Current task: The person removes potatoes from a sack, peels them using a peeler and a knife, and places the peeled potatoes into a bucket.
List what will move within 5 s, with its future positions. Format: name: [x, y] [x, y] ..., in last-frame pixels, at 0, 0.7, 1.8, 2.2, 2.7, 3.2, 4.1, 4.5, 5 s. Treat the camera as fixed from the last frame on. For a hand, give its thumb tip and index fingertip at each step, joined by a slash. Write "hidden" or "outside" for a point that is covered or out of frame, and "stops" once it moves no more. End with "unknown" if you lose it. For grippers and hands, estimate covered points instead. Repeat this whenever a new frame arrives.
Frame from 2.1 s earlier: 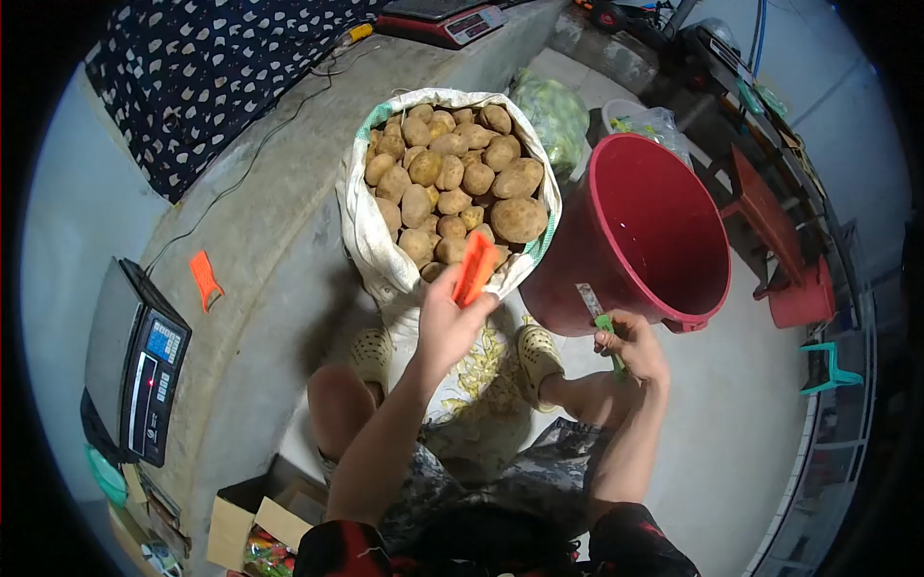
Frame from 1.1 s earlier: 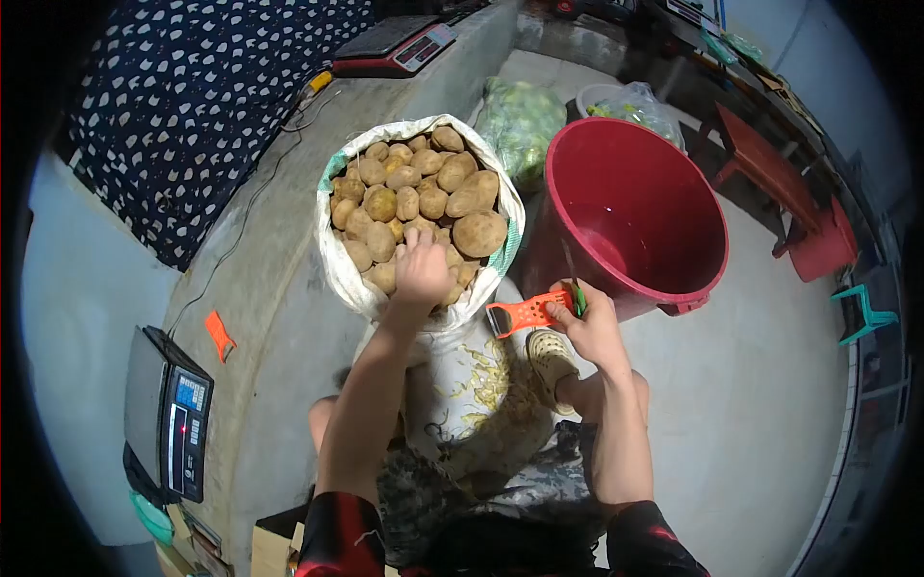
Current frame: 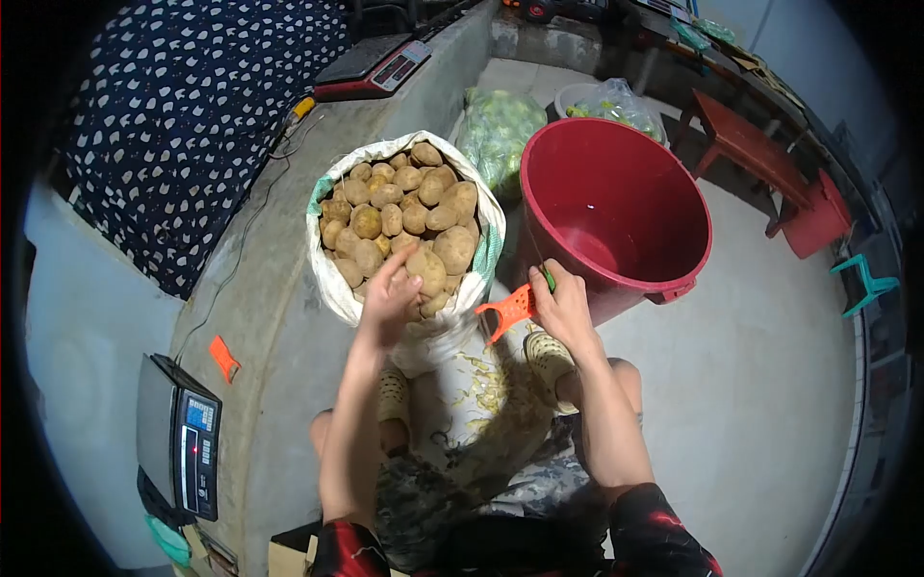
orange peeler: [508, 312] [483, 353] [487, 353] [479, 363] [495, 328] [491, 353] [494, 338] [494, 337] [491, 353]
green-handled knife: [544, 271] [488, 293] [504, 291] [492, 298] [519, 275] [510, 289] [518, 281] [515, 277] [516, 286]
oval potato: [424, 271] [461, 365] [450, 370] [456, 374] [449, 381] [453, 376] [455, 379] [452, 385] [457, 379]
left hand: [419, 282]/[414, 251] [466, 388]/[460, 347] [440, 398]/[456, 347] [449, 402]/[457, 348] [427, 408]/[454, 353] [445, 403]/[456, 348] [446, 408]/[452, 350] [428, 412]/[460, 356] [444, 410]/[463, 354]
right hand: [534, 268]/[546, 284] [489, 306]/[502, 305] [494, 296]/[508, 302] [486, 305]/[507, 308] [507, 280]/[523, 287] [496, 298]/[512, 305] [501, 287]/[516, 293] [500, 291]/[513, 299] [499, 300]/[511, 307]

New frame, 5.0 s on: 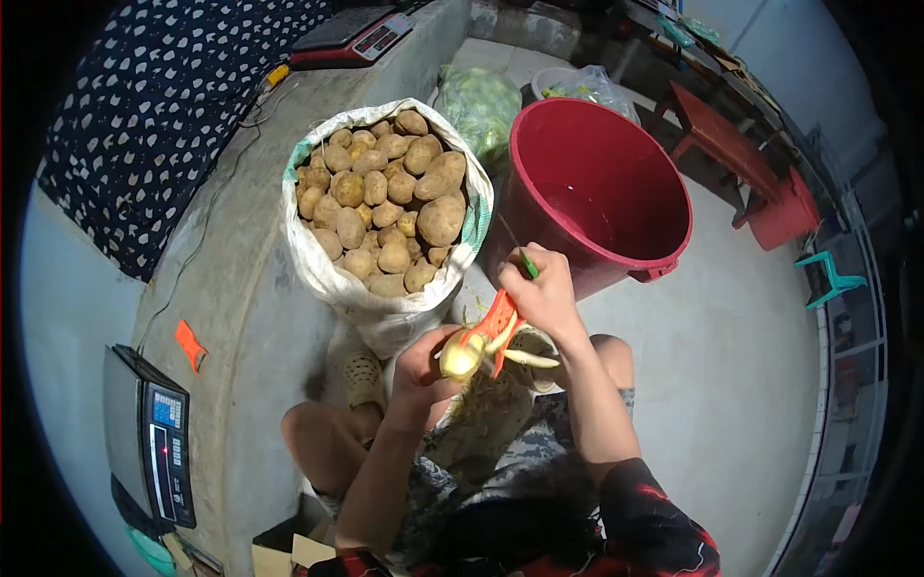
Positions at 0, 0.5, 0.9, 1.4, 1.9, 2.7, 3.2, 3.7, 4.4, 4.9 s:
orange peeler: [495, 326] [493, 318] [496, 305] [488, 341] [502, 304] [502, 318] [489, 345] [502, 306] [510, 301] [507, 316]
green-handled knife: [521, 255] [525, 256] [524, 244] [518, 268] [536, 248] [535, 247] [524, 274] [531, 244] [543, 243] [547, 246]
left hand: [458, 389]/[466, 327] [457, 386]/[459, 325] [446, 382]/[466, 327] [462, 383]/[464, 326] [456, 395]/[461, 329] [454, 394]/[464, 330] [461, 389]/[458, 324] [442, 388]/[461, 331] [444, 383]/[456, 326] [435, 381]/[467, 331]
right hand: [505, 270]/[514, 278] [509, 263]/[521, 271] [507, 260]/[513, 268] [504, 277]/[515, 278] [516, 261]/[525, 268] [512, 268]/[517, 272] [510, 282]/[519, 283] [514, 260]/[518, 266] [524, 254]/[534, 264] [516, 266]/[518, 269]

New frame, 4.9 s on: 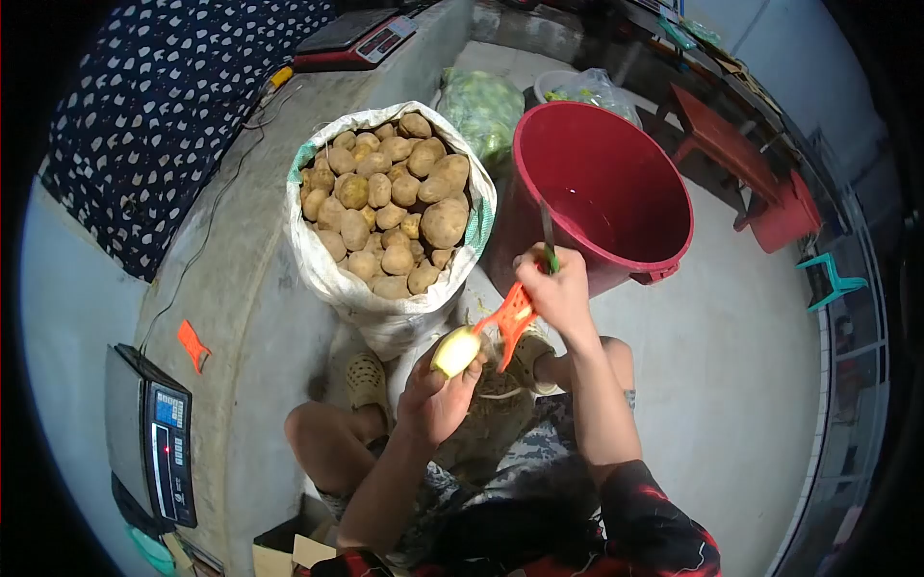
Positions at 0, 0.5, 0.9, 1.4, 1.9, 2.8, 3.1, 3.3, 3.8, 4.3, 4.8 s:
orange peeler: [510, 317] [506, 301] [474, 324] [477, 353] [485, 321] [488, 313] [467, 340] [480, 321] [479, 318] [472, 351] [481, 340]
green-handled knife: [550, 248] [548, 244] [510, 260] [503, 283] [515, 257] [530, 256] [500, 279] [519, 261] [524, 270] [505, 289] [510, 275]
oval potato: [456, 352] [434, 346] [442, 364] [454, 372] [445, 369] [419, 346] [444, 364] [442, 367] [443, 371] [449, 376] [451, 374]
left hand: [439, 381]/[470, 332] [419, 336]/[438, 324] [423, 348]/[436, 348] [429, 349]/[447, 353] [431, 350]/[441, 351] [406, 329]/[423, 332] [427, 338]/[438, 341] [430, 345]/[433, 346] [432, 350]/[434, 355] [438, 351]/[443, 357] [439, 352]/[445, 355]
right hand: [519, 268]/[521, 271] [522, 253]/[528, 264] [492, 271]/[496, 269] [484, 290]/[497, 288] [494, 273]/[503, 274] [507, 265]/[512, 267] [482, 284]/[492, 284] [493, 273]/[498, 272] [503, 278]/[503, 270] [483, 298]/[489, 291] [491, 285]/[498, 281]

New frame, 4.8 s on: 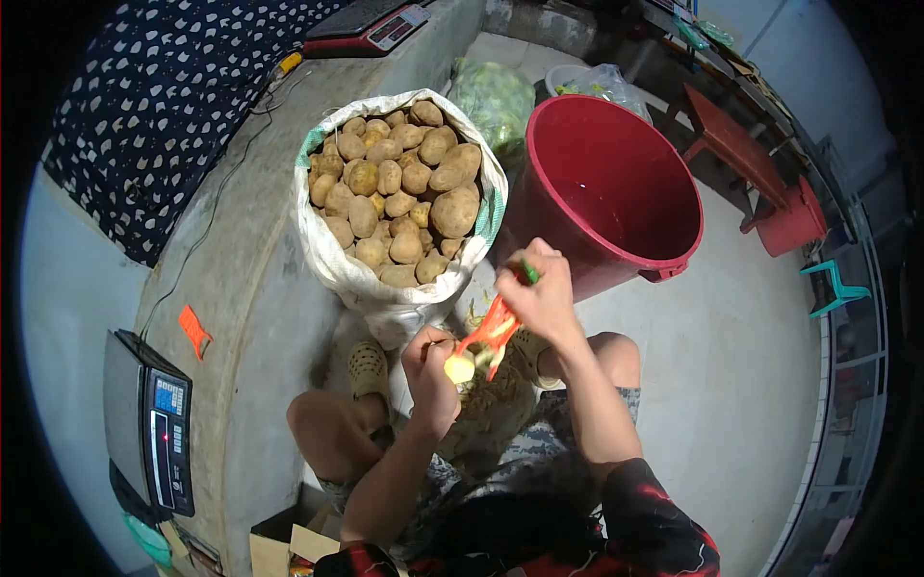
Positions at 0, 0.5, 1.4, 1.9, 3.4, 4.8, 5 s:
orange peeler: [491, 332] [490, 310] [517, 292] [522, 286] [620, 283] [516, 306] [498, 315]
green-handled knife: [523, 267] [528, 252] [572, 246] [579, 239] [663, 238] [542, 246] [529, 254]
oval potato: [459, 366] [450, 362] [447, 323] [456, 322] hidden hidden hidden
left hand: [447, 343]/[454, 347] [436, 341]/[441, 347] [426, 316]/[436, 306] [448, 327]/[439, 314] [474, 219]/[453, 187] [492, 346]/[488, 295] [480, 355]/[470, 306]
right hand: [503, 276]/[509, 273] [504, 264]/[514, 263] [536, 253]/[545, 250] [548, 244]/[554, 248] [631, 238]/[633, 255] [526, 247]/[530, 265] [512, 252]/[519, 270]

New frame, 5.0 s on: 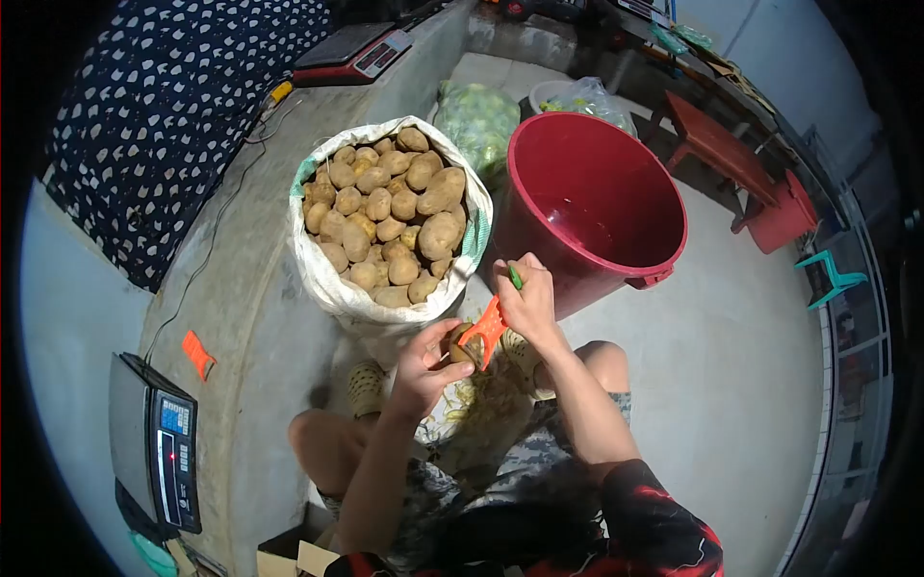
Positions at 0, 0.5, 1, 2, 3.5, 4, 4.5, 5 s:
orange peeler: [485, 329] [497, 307] [487, 333] [491, 331] [486, 337] [498, 338] [495, 327] [502, 322]
green-handled knife: [511, 270] [524, 252] [506, 272] [511, 270] [507, 265] [516, 269] [515, 266] [523, 257]
left hand: [469, 367]/[458, 322] [460, 384]/[460, 330] [465, 374]/[466, 328] [456, 376]/[457, 325] [458, 373]/[457, 328] [460, 385]/[471, 332] [474, 388]/[471, 334] [455, 391]/[465, 332]
right hand: [495, 269]/[503, 286] [508, 259]/[513, 267] [495, 276]/[503, 279] [497, 278]/[505, 285] [500, 281]/[510, 287] [503, 279]/[513, 288] stops

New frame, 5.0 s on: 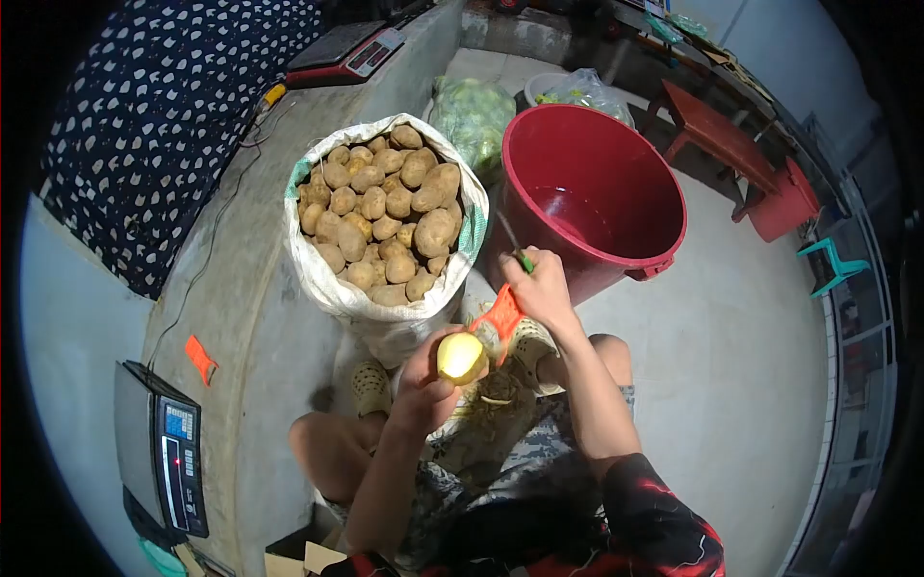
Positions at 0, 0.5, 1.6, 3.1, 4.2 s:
orange peeler: [500, 317] [488, 339] [489, 332] [486, 331] [494, 316]
green-handled knife: [518, 251] [506, 267] [514, 267] [516, 266] [523, 249]
rounded potato: [461, 358] [458, 352] [459, 349] [461, 347] [445, 341]
left hand: [451, 389]/[461, 329] [459, 383]/[456, 329] [456, 378]/[459, 325] [453, 372]/[464, 325] [433, 355]/[435, 318]

